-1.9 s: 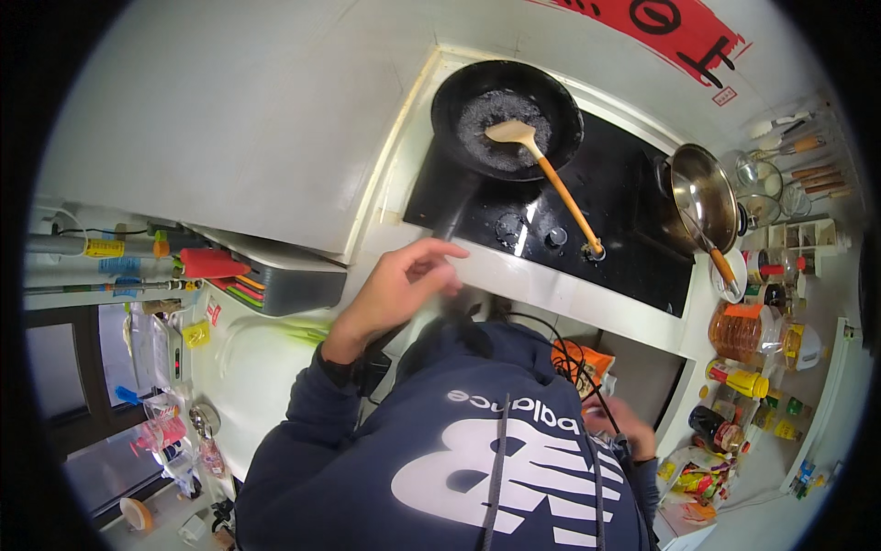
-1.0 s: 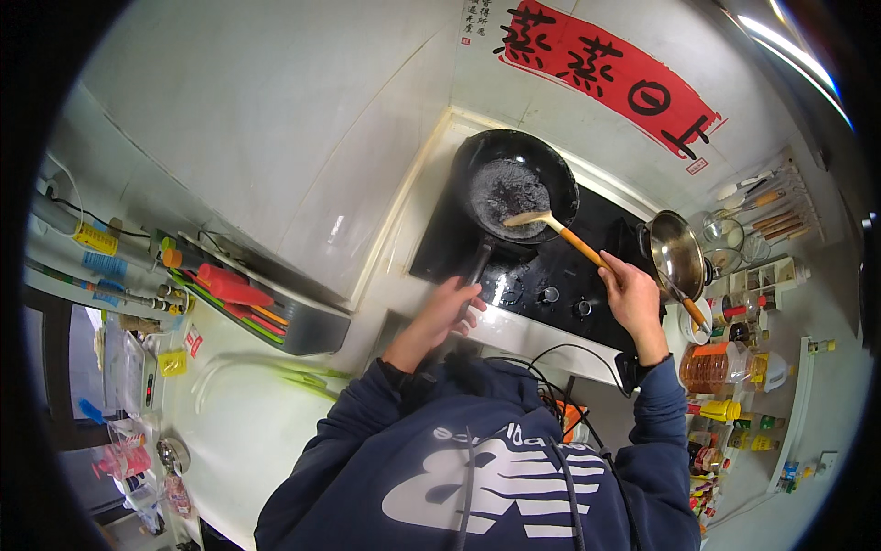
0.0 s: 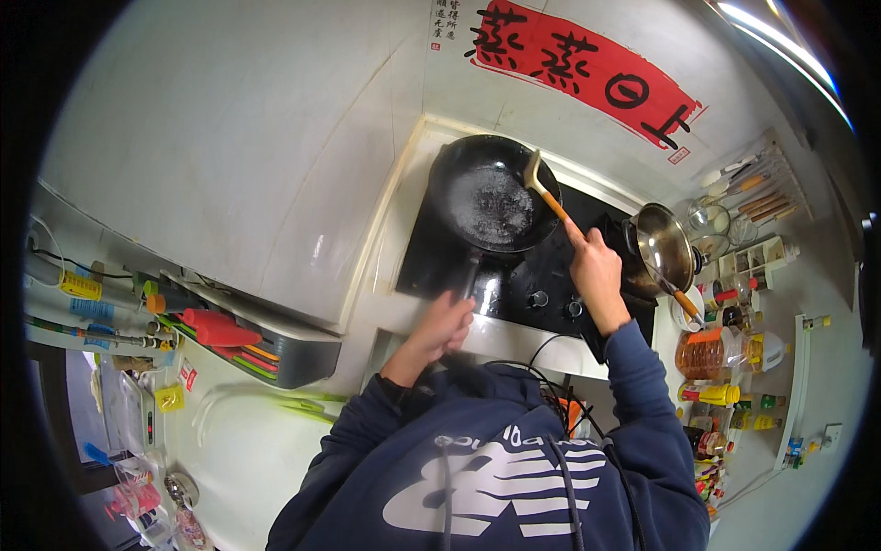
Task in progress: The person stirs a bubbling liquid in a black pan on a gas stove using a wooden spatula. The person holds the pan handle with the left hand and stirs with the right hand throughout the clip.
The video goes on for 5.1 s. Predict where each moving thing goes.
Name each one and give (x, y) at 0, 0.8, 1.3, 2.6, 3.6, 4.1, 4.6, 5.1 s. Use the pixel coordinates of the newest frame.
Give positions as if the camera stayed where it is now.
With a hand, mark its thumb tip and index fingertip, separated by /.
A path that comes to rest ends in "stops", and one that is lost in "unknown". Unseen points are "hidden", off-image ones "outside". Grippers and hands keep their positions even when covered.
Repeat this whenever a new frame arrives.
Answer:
spatula with wooden handle: (555, 205) (563, 223) (521, 194) (523, 188) (550, 233) (511, 191) (538, 241) (568, 223)
left hand: (474, 301)/(468, 303) (468, 302)/(461, 303) (464, 304)/(464, 304) (452, 301)/(455, 301) stops
right hand: (582, 252)/(568, 220) (588, 273)/(576, 242) (558, 226)/(532, 204) (553, 189)/(544, 179) (586, 234)/(574, 222) (548, 203)/(542, 191) (582, 232)/(566, 220) (606, 215)/(592, 208)

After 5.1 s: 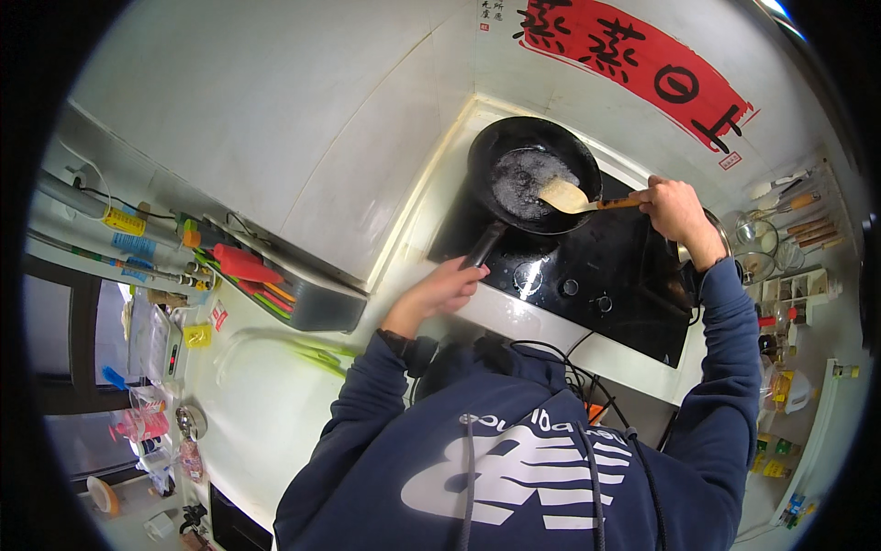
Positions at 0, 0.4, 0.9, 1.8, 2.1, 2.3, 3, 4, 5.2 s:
black frying pan: (534, 178) (533, 177) (534, 176) (526, 173) (520, 171) stops
spatula with wooden handle: (603, 205) (571, 198) (553, 206) (628, 183) (623, 183) (621, 180) (614, 183) (612, 197) (622, 183)
left hand: (483, 270)/(485, 273) (483, 271)/(485, 273) (484, 271)/(486, 274) (503, 279)/(497, 282) (497, 284)/(491, 277) stops
right hand: (648, 208)/(634, 199) (609, 219)/(596, 203) (588, 231)/(577, 218) (666, 185)/(659, 180) (663, 185)/(659, 182) (664, 190)/(660, 185) (659, 189)/(653, 184) (659, 204)/(654, 208) (664, 189)/(659, 186)

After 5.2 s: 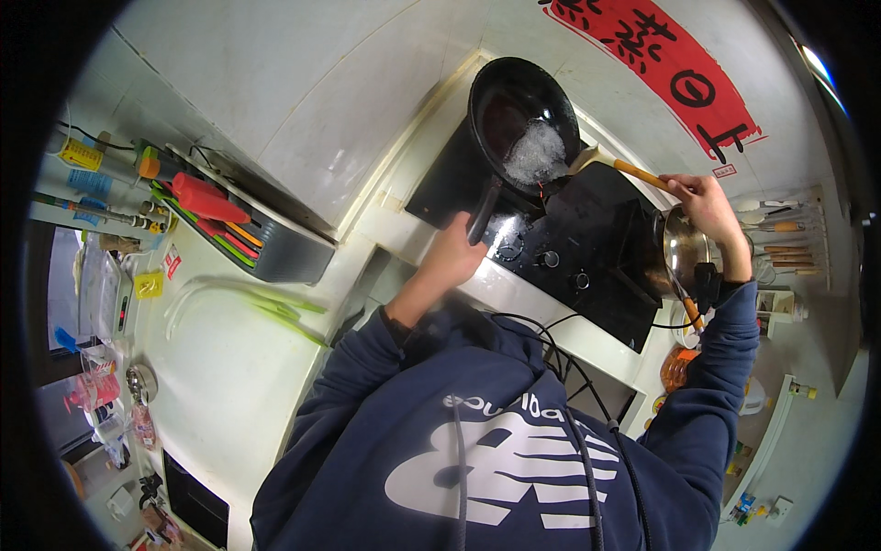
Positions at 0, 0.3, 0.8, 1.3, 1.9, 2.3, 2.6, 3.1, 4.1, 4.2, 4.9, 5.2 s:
black frying pan: (523, 128) (523, 128) (523, 128) (520, 128) (523, 129) (544, 145) stops
spatula with wooden handle: (625, 167) (606, 166) (606, 175) (601, 172) (585, 159) (611, 173) (584, 195) (551, 171) (546, 167) (552, 165) (542, 170) (548, 152)
left hand: (480, 242)/(469, 228) (481, 242)/(470, 228) (474, 240)/(464, 228) (472, 240)/(464, 228) (477, 239)/(470, 227) (489, 254)/(484, 242) (489, 258)/(484, 247) (493, 255)/(486, 249) (496, 254)/(490, 246) stops
right hand: (667, 182)/(661, 178) (648, 185)/(644, 180) (660, 183)/(651, 187) (653, 181)/(644, 186) (622, 188)/(610, 183) (642, 211)/(638, 196) (619, 226)/(613, 207) (580, 203)/(568, 185) (579, 197)/(561, 177) (586, 196)/(570, 174) (573, 199)/(562, 179) (574, 184)/(570, 165)

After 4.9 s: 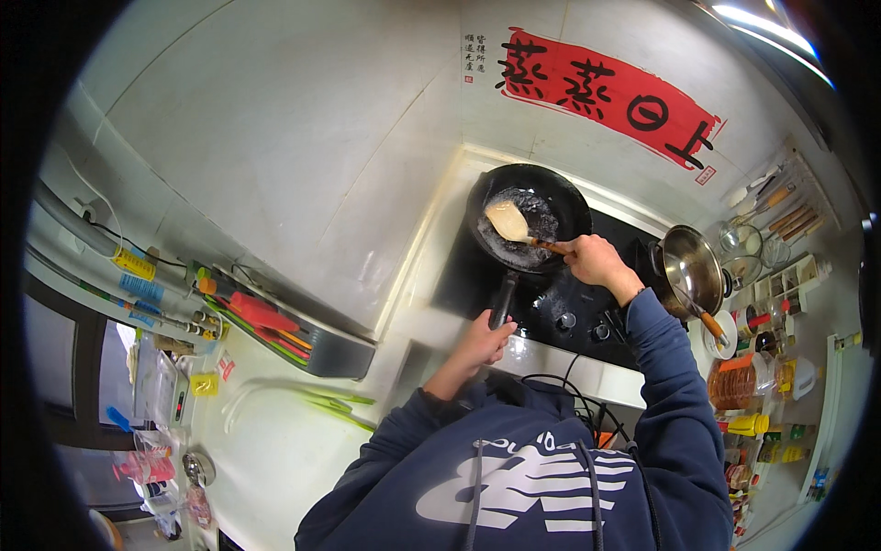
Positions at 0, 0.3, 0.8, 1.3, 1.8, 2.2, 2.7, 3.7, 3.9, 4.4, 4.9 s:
spatula with wooden handle: (538, 242) (538, 225) (524, 244) (562, 249) (553, 232) (522, 225) (525, 232) (550, 251) (576, 241) (554, 214) (527, 215)
right hand: (571, 260)/(557, 246) (568, 247)/(560, 231) (568, 260)/(553, 243) (614, 253)/(597, 241) (590, 245)/(576, 232) (560, 240)/(548, 228) (567, 246)/(552, 234) (601, 257)/(577, 245) (624, 249)/(598, 237) (594, 232)/(569, 215) (561, 252)/(546, 224)

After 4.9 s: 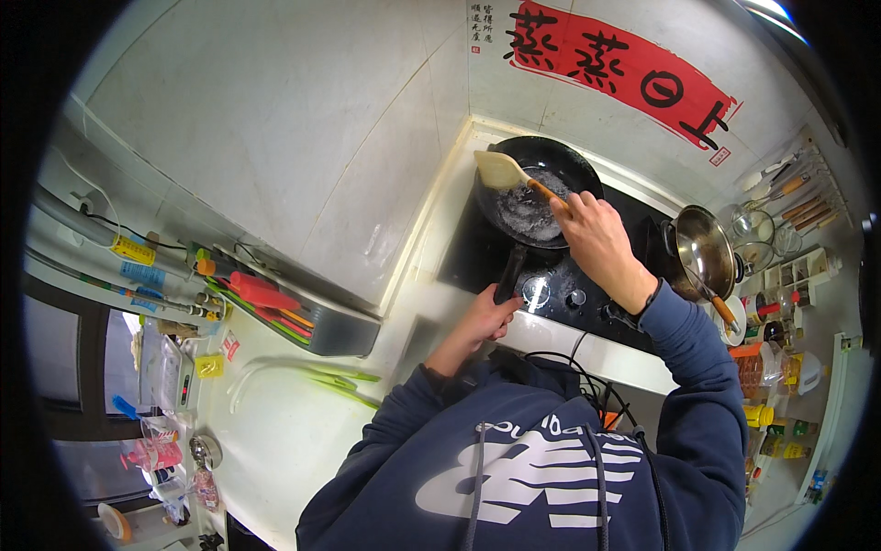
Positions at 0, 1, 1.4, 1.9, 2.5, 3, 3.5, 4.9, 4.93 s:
spatula with wooden handle: (537, 187) (567, 226) (573, 220) (556, 218) (569, 232) (554, 219) (565, 225) (541, 239) (542, 237)
left hand: (521, 301)/(515, 299) (512, 298)/(506, 297) (513, 297)/(506, 297) (513, 291)/(508, 298) (459, 319)/(465, 315) (397, 357)/(402, 350) (390, 374)/(393, 370) (335, 434)/(298, 433) (334, 434)/(298, 434)
right hand: (573, 226)/(557, 197) (607, 240)/(594, 229) (602, 242)/(588, 230) (591, 239)/(579, 229) (602, 245)/(588, 234) (582, 229)/(576, 223) (597, 240)/(589, 227) (562, 240)/(564, 239) (560, 239)/(563, 238)

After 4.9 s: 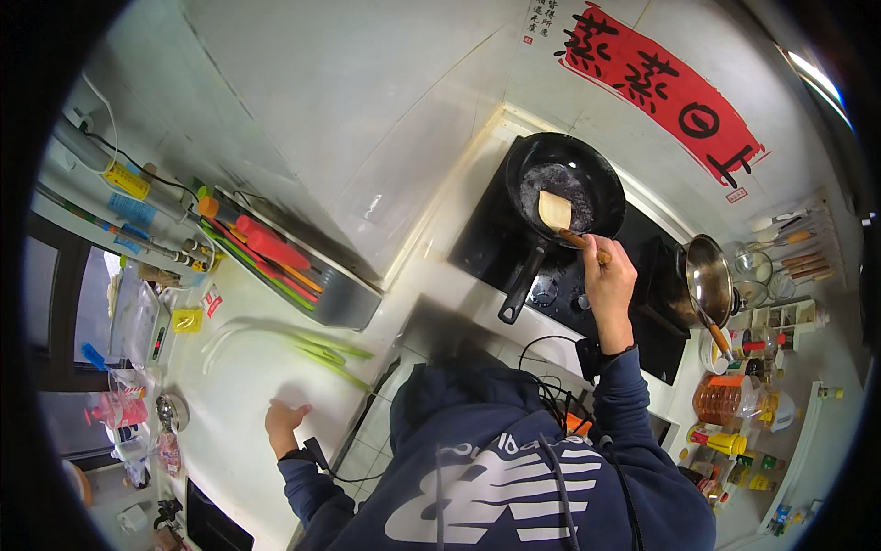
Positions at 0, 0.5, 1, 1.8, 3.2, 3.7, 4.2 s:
spatula with wooden handle: (570, 237) (593, 229) (603, 221) (586, 213) (587, 211) (594, 242) (602, 246)
left hand: (311, 408)/(271, 403) (303, 404)/(288, 416) (302, 405)/(288, 409) (301, 405)/(285, 409) stops
right hand: (589, 242)/(590, 241) (610, 241)/(615, 234) (616, 267)/(616, 248) (597, 251)/(599, 229) (603, 249)/(602, 229) (615, 283)/(613, 260) (623, 290)/(622, 267)

